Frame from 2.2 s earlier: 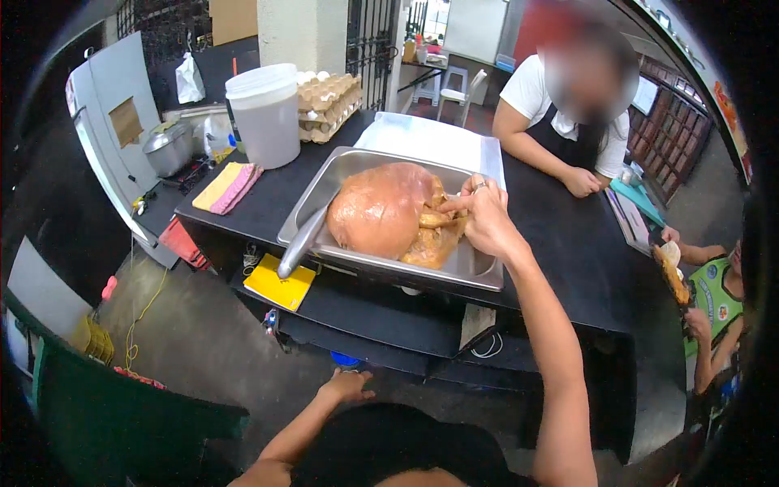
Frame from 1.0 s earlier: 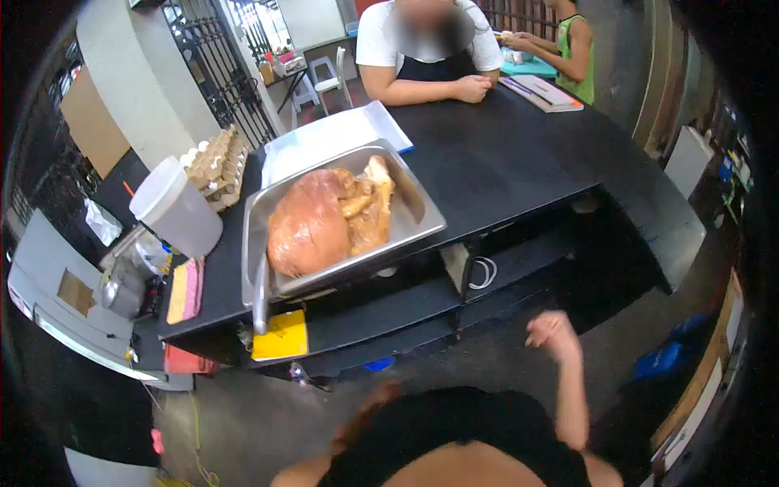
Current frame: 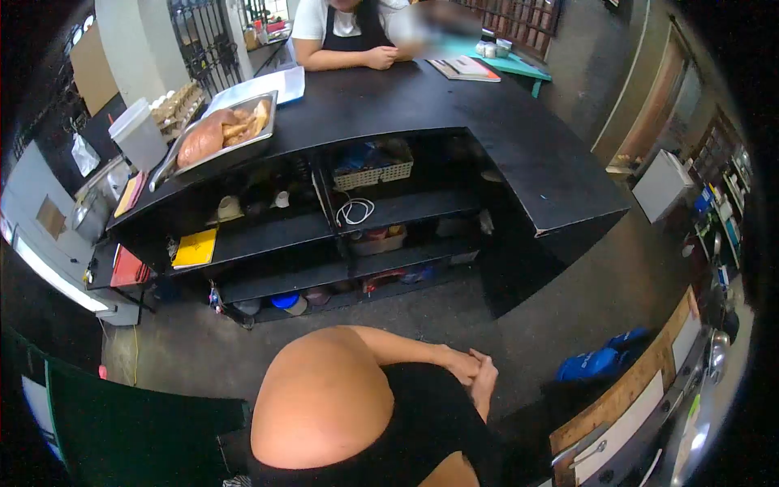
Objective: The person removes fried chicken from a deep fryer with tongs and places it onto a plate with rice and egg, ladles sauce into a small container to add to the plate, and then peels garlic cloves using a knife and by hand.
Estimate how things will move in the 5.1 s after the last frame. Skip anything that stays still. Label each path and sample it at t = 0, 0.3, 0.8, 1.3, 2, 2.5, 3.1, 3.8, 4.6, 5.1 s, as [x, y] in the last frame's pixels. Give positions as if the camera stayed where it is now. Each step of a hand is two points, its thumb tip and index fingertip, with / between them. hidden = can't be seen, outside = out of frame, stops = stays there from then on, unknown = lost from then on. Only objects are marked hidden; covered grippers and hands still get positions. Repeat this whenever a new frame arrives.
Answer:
left hand: [468, 387]/[474, 383] [516, 390]/[536, 372] [508, 385]/[506, 382] [519, 382]/[515, 395] [582, 312]/[585, 321] [556, 270]/[556, 277] [620, 255]/[620, 258] [629, 186]/[630, 177] [625, 200]/[621, 189] [631, 185]/[625, 172]
right hand: [488, 356]/[473, 352] [487, 389]/[480, 391] [514, 371]/[500, 351] [515, 368]/[510, 362] [555, 353]/[546, 364] [572, 344]/[568, 350] [617, 297]/[617, 302] [621, 252]/[618, 259] [673, 181]/[672, 169] [664, 168]/[660, 162]

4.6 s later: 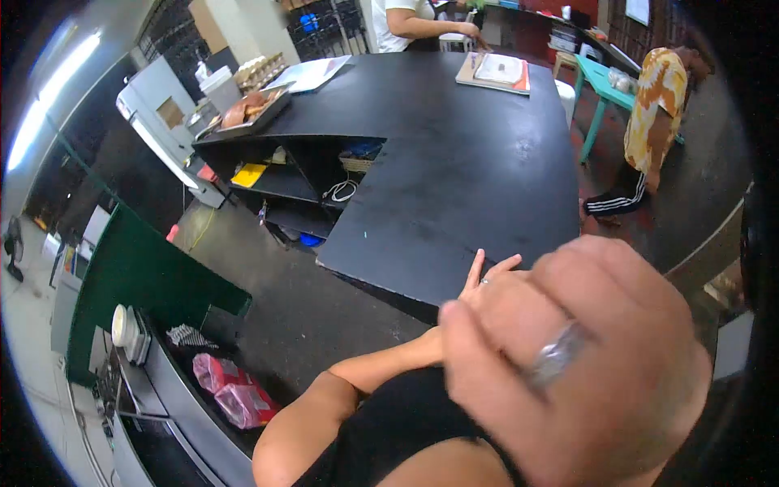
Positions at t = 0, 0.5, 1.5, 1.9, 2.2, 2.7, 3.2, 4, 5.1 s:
left hand: [520, 318]/[528, 297] [572, 305]/[580, 276] [639, 260]/[636, 255] [600, 175]/[593, 172] [600, 137]/[595, 137] [553, 127]/[550, 131] [527, 88]/[524, 92] [561, 56]/[560, 57] [614, 72]/[616, 72]
right hand: [512, 358]/[496, 315] [586, 310]/[570, 282] [629, 138]/[626, 133] [638, 186]/[638, 201] [627, 240]/[627, 247] [622, 114]/[621, 122] [589, 74]/[589, 77] [615, 88]/[615, 88] [619, 86]/[622, 86]

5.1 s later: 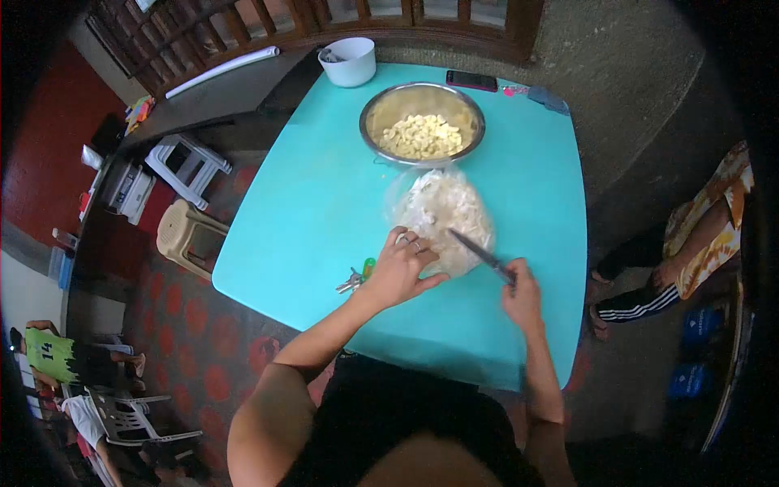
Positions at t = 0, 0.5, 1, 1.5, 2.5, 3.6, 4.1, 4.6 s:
kitchen knife with dark handle: [486, 257] [442, 218] [512, 233] [519, 212] [529, 216] [554, 237] [443, 245] [466, 209]
clear plastic bag of garlic and skins: [443, 219] [431, 232] [432, 248] stops
left hand: [438, 268]/[435, 258] [423, 292]/[422, 290] [440, 271]/[437, 264] [450, 231]/[447, 222] [456, 224]/[452, 218] [442, 223]/[444, 212] [434, 225]/[431, 219] [432, 227]/[427, 216]
right hand: [508, 286]/[512, 269] [447, 231]/[457, 215] [503, 249]/[509, 237] [504, 236]/[510, 228] [515, 230]/[522, 220] [546, 245]/[550, 232] [421, 248]/[418, 249] [446, 212]/[451, 218]

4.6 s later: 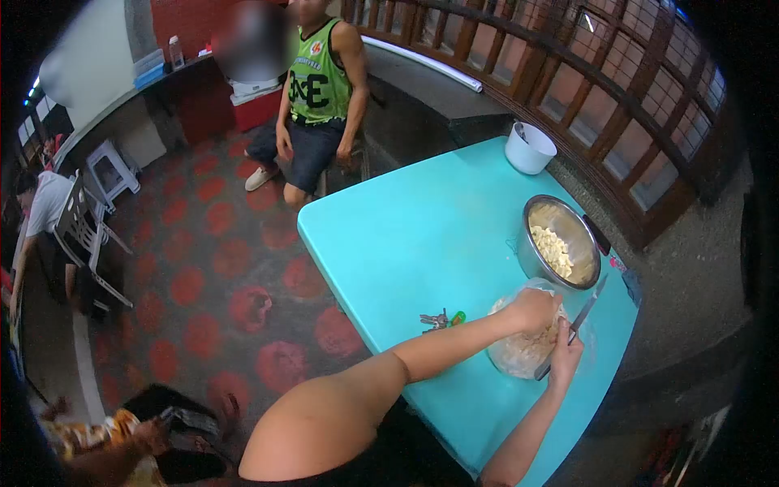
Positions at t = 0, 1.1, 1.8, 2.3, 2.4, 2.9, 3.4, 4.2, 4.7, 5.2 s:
kitchen knife with dark handle: [573, 328] [565, 328] [569, 326] [563, 330] [562, 330] [565, 334] [562, 339] stops
left hand: [543, 324]/[544, 313] [570, 306]/[572, 298] [572, 301]/[579, 292] [571, 302]/[574, 294] [571, 300]/[574, 293] [570, 306]/[570, 301] [571, 323]/[570, 317] [572, 324]/[573, 311] [569, 325]/[571, 308] [562, 313]/[565, 305]
right hand: [564, 320]/[555, 327] [581, 322]/[569, 307] [579, 318]/[575, 303] [578, 319]/[574, 305] [578, 317]/[574, 303] [579, 321]/[575, 310] [583, 321]/[570, 324] [577, 319]/[563, 310] [568, 318]/[552, 327] [551, 324]/[553, 317]

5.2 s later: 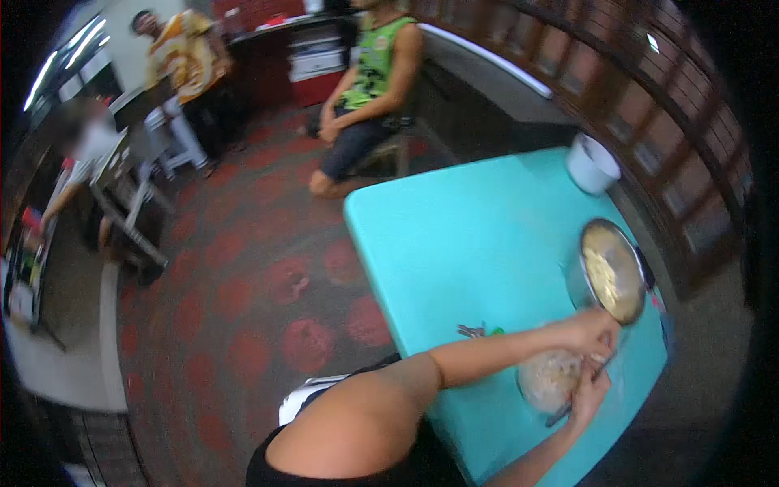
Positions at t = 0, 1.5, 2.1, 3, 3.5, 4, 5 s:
kitchen knife with dark handle: [589, 382] [610, 381] stops
left hand: [602, 354]/[606, 346] [624, 349]/[637, 338] [620, 349]/[635, 337] [620, 349]/[634, 337] [627, 334]/[633, 327] [624, 347]/[627, 339] [626, 348]/[631, 340]
right hand: [587, 362]/[590, 354] [623, 371]/[628, 348] [624, 372]/[628, 348] [625, 372]/[628, 348] stops

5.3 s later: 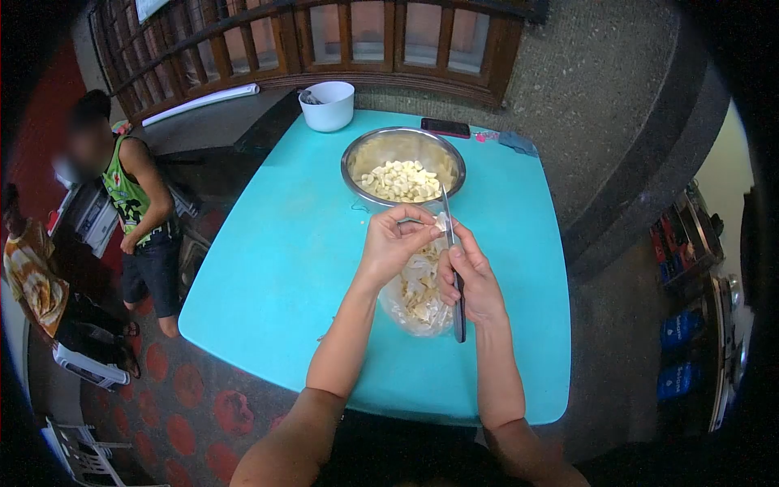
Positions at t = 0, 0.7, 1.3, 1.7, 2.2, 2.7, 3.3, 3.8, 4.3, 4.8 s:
garlic clove: [442, 224] [429, 218] [417, 218] [393, 208] hidden hidden hidden hidden hidden hidden
left hand: [436, 229]/[431, 217] [425, 221]/[422, 206] [419, 226]/[422, 209] [395, 218]/[394, 202] [397, 178]/[399, 155] [431, 268]/[435, 263] [439, 278]/[437, 276] [438, 273]/[438, 264] stops
right hand: [454, 246]/[446, 219] [450, 249]/[443, 223] [462, 246]/[455, 221] [445, 267]/[443, 241] [458, 269]/[459, 250] [464, 263]/[463, 247] [454, 269]/[453, 251] [451, 272]/[449, 254] stops

